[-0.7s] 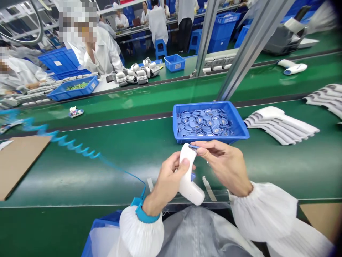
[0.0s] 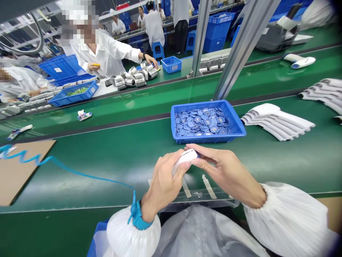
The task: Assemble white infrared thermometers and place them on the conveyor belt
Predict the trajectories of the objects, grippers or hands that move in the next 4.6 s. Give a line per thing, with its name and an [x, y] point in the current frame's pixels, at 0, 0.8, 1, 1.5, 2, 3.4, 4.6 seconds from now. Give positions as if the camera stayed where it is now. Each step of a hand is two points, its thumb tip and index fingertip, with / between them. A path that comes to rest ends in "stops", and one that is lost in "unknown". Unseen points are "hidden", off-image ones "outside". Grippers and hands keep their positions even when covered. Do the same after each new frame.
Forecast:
white infrared thermometer: [184, 160] [188, 176] [187, 171] [170, 169] [168, 159] [181, 91] [181, 91]
white infrared thermometer: [84, 116] [84, 116] [84, 116] [84, 116] [84, 116] [120, 94] [178, 175]
left hand: [187, 162]/[188, 152] [176, 151]/[171, 169] [176, 149]/[171, 165] [142, 147]/[155, 162] [154, 143]/[159, 146] [129, 94]/[126, 97] [183, 168]/[182, 164]
right hand: [192, 159]/[184, 147] [192, 185]/[196, 181] [190, 180]/[192, 179] [176, 170]/[176, 178] [171, 165]/[173, 172] [184, 160]/[181, 158] [218, 157]/[223, 156]

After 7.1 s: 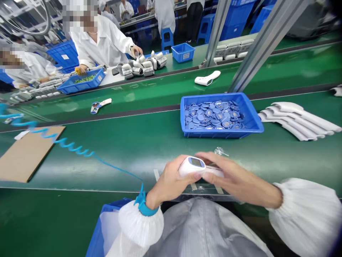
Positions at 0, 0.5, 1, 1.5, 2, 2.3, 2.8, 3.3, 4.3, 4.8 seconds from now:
white infrared thermometer: [198, 168] [194, 173] [200, 170] [167, 158] [160, 147] [182, 158] [187, 167] [183, 159] [186, 163] [173, 157]
blue oval cap: hidden hidden hidden hidden hidden [187, 130] [194, 139] [195, 142] hidden hidden
left hand: [203, 174]/[199, 164] [206, 181]/[204, 172] [211, 181]/[202, 172] [165, 165]/[163, 154] [165, 150]/[163, 146] [185, 141]/[185, 147] [195, 152]/[194, 158] [192, 152]/[192, 149] [176, 148]/[174, 160] [162, 128]/[161, 145]

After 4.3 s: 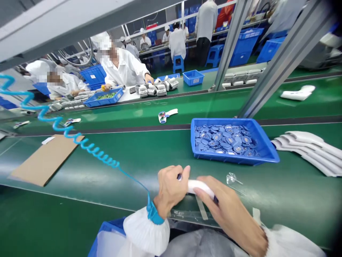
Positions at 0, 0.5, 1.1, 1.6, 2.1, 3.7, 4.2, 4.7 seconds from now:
white infrared thermometer: [197, 187] [180, 174] [184, 167] [178, 176] [156, 123] [149, 128] [176, 113] [176, 113]
white infrared thermometer: [167, 115] [167, 115] [167, 115] [167, 115] hidden [217, 110] [219, 126] [225, 180]
left hand: [186, 169]/[184, 182] [173, 147]/[171, 164] [198, 170]/[188, 153] [185, 170]/[178, 170] [173, 130]/[166, 125] [155, 136]/[152, 136] [143, 103]/[139, 103] [222, 188]/[218, 183]
right hand: [198, 185]/[197, 188] [183, 182]/[184, 187] [193, 179]/[188, 177] [187, 181]/[196, 190] unknown

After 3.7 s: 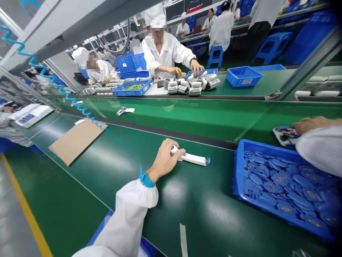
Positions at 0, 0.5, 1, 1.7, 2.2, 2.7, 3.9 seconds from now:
white infrared thermometer: [190, 157] [255, 154] stops
white infrared thermometer: [286, 135] [312, 178] hidden outside hidden outside hidden
left hand: [183, 150]/[178, 148] [175, 104]/[169, 103] outside [246, 238]/[238, 224] outside/[245, 237] [242, 233]/[251, 243] outside

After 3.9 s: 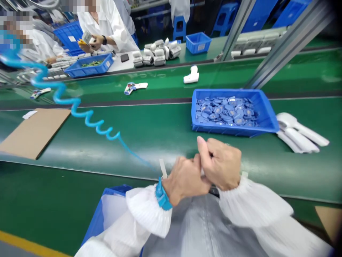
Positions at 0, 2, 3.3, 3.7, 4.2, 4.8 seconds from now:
white infrared thermometer: [203, 172] [160, 78] [192, 145] [185, 140] [180, 140] [184, 137]
white infrared thermometer: [135, 87] [166, 84] [197, 158] stops
blue oval cap: hidden [223, 109] [204, 141] [198, 136] [193, 134] [195, 134]
left hand: [208, 174]/[203, 164] [161, 91]/[156, 85] [197, 149]/[196, 147] [190, 144]/[188, 139] [187, 138]/[188, 135] [189, 139]/[190, 136]
right hand: [198, 139]/[207, 161] [222, 108]/[217, 106] [197, 145]/[190, 137] [197, 138]/[191, 130] [190, 135]/[186, 127] [193, 134]/[186, 126]

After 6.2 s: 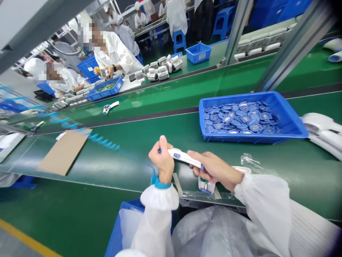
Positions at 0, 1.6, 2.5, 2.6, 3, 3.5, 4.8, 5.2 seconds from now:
white infrared thermometer: [182, 156] [193, 94] stops
white infrared thermometer: [208, 183] [214, 172] [210, 158] [208, 152] [214, 157] [214, 165] [210, 177] [191, 156]
left hand: [162, 138]/[170, 149] [143, 98]/[139, 99] [199, 162]/[201, 159] [195, 153]/[192, 150] [198, 156]/[193, 154] [207, 154]/[213, 159] [218, 182]/[209, 174] [179, 163]/[183, 160]
right hand: [187, 152]/[192, 169] [222, 178]/[221, 172] [244, 171]/[244, 175] [257, 166]/[260, 172] unknown

